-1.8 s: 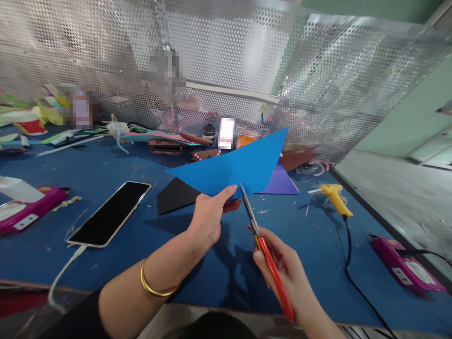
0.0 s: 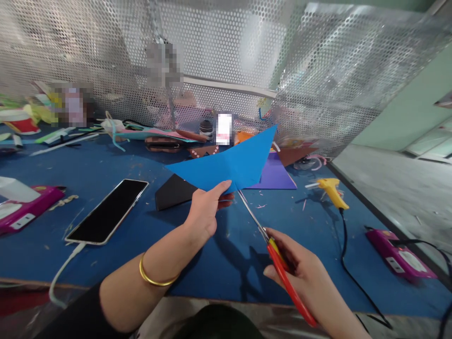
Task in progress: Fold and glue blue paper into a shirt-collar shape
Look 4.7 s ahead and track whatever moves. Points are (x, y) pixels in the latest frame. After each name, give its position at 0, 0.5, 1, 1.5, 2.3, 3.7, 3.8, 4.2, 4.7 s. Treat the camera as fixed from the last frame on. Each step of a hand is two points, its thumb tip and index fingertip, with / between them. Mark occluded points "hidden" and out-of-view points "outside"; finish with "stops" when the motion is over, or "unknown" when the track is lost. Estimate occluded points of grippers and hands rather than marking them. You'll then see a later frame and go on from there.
large blue folded paper: (227, 169) (241, 185) (246, 220) (238, 233) (242, 220) (234, 182) stops
red and yellow scissors: (273, 249) (297, 246) (315, 258) (315, 258) (315, 258) (286, 271) (286, 271) (278, 272) (271, 267)
left hand: (232, 181)/(226, 186) (243, 199)/(240, 203) (247, 238)/(244, 243) (248, 255)/(244, 272) (248, 245)/(239, 246) (241, 196)/(230, 199) (239, 196)/(231, 200) (237, 196)/(231, 200) (235, 198)/(230, 198)
right hand: (262, 263)/(262, 232) (301, 252)/(296, 238) (272, 253)/(263, 245) (271, 262)/(262, 255) (284, 262)/(277, 249) (284, 281)/(260, 256) (284, 281)/(259, 255) (269, 275)/(253, 254) (254, 274)/(248, 252)

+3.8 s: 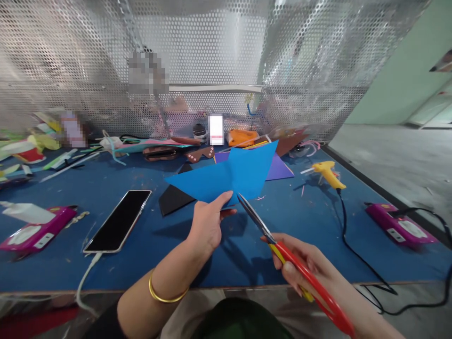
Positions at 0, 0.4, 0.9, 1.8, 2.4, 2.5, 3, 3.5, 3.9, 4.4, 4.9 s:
red and yellow scissors: (281, 250) (277, 253) (270, 250) (294, 258) (280, 257) (279, 256) (272, 254) (271, 253) (271, 254) (269, 253) (268, 253)
right hand: (280, 259)/(260, 242) (268, 257)/(255, 242) (255, 258)/(250, 241) (291, 272)/(278, 246) (270, 263)/(262, 244) (270, 261)/(260, 244) (262, 259)/(255, 241) (257, 258)/(254, 244) (260, 259)/(255, 249) (257, 258)/(254, 242) (254, 263)/(254, 242)

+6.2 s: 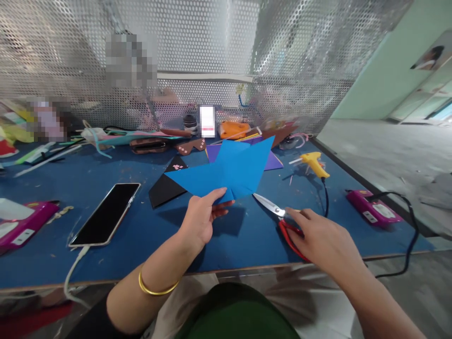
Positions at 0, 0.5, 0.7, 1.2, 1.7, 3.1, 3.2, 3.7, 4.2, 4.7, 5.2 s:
large blue folded paper: (226, 174) (224, 203) (219, 215) (227, 212) (232, 208) (234, 209) stops
left hand: (227, 188)/(223, 192) (224, 216)/(221, 223) (223, 252)/(215, 310) (236, 238)/(242, 240) (239, 232)/(239, 232) (242, 228)/(241, 231) (242, 228)/(242, 231) (243, 228)/(241, 231) (243, 227)/(240, 230) stops
right hand: (290, 224)/(288, 214) (245, 222)/(237, 218) (249, 228)/(240, 226) (256, 237)/(247, 231) (253, 231)/(247, 233) (268, 236)/(264, 232) (267, 237)/(263, 233) (255, 233)/(253, 232) (255, 227)/(253, 233) (254, 226)/(253, 234) (278, 235)/(275, 227)

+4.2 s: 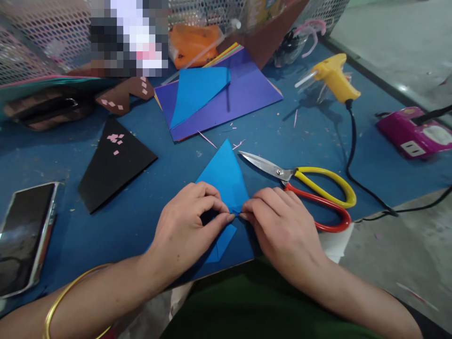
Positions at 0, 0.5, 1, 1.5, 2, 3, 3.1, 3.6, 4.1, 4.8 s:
large blue folded paper: (213, 188) (213, 188) (214, 188) (213, 187) (213, 188) (206, 200) (204, 205) (203, 206) (203, 206) (197, 205)
left hand: (229, 212)/(226, 217) (228, 209)/(224, 216) (226, 209)/(223, 217) (229, 209)/(224, 217) (226, 209)/(222, 216) (218, 237)/(233, 215) (219, 242)/(233, 217) (217, 240)/(231, 215) (216, 244)/(232, 217) (218, 249)/(230, 219)
right hand: (247, 209)/(244, 215) (245, 208)/(245, 217) (283, 219)/(278, 214) (243, 212)/(244, 215) (242, 208)/(248, 218) (242, 207)/(244, 209) (244, 207)/(245, 208) (242, 235)/(232, 210) (247, 248)/(233, 214) (241, 246)/(227, 216)

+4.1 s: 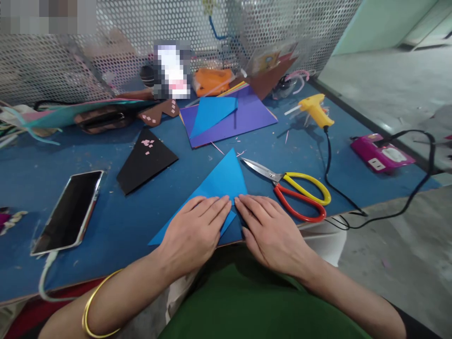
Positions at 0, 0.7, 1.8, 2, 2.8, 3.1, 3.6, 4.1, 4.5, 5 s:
large blue folded paper: (212, 193) (207, 192) (205, 195) (206, 193) (207, 200) (207, 199) (204, 197) (206, 194) (206, 193) (212, 191)
left hand: (219, 221)/(233, 204) (221, 226)/(232, 206) (221, 232)/(235, 209) (222, 232)/(234, 209) (221, 234)/(226, 222) (211, 235)/(217, 225) (220, 228)/(216, 214) (221, 222)/(223, 213) (221, 223)/(225, 213) (221, 204)/(223, 206)
right hand: (243, 228)/(234, 202) (239, 226)/(229, 203) (243, 224)/(231, 206) (245, 223)/(232, 206) (248, 220)/(236, 205) (241, 215)/(232, 205) (232, 206)/(225, 202) (231, 205)/(227, 208) (231, 201)/(229, 209) (230, 201)/(229, 207)

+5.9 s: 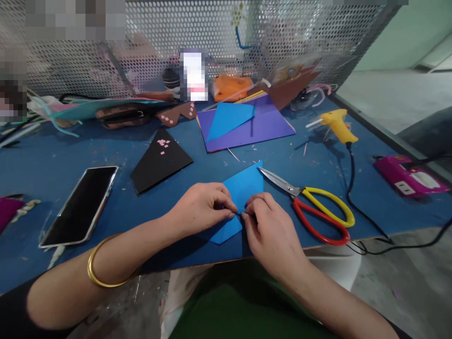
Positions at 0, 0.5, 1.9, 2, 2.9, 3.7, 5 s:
left hand: (231, 212)/(238, 214) (235, 210)/(234, 213) (235, 206)/(229, 205) (230, 200)/(235, 203) (249, 243)/(244, 214) (248, 243)/(241, 210) (253, 254)/(250, 219)
right hand: (249, 213)/(247, 219) (250, 212)/(248, 216) (251, 211)/(251, 215) (250, 211)/(251, 216) (261, 235)/(248, 216) (253, 241)/(247, 216) (259, 238)/(249, 223)

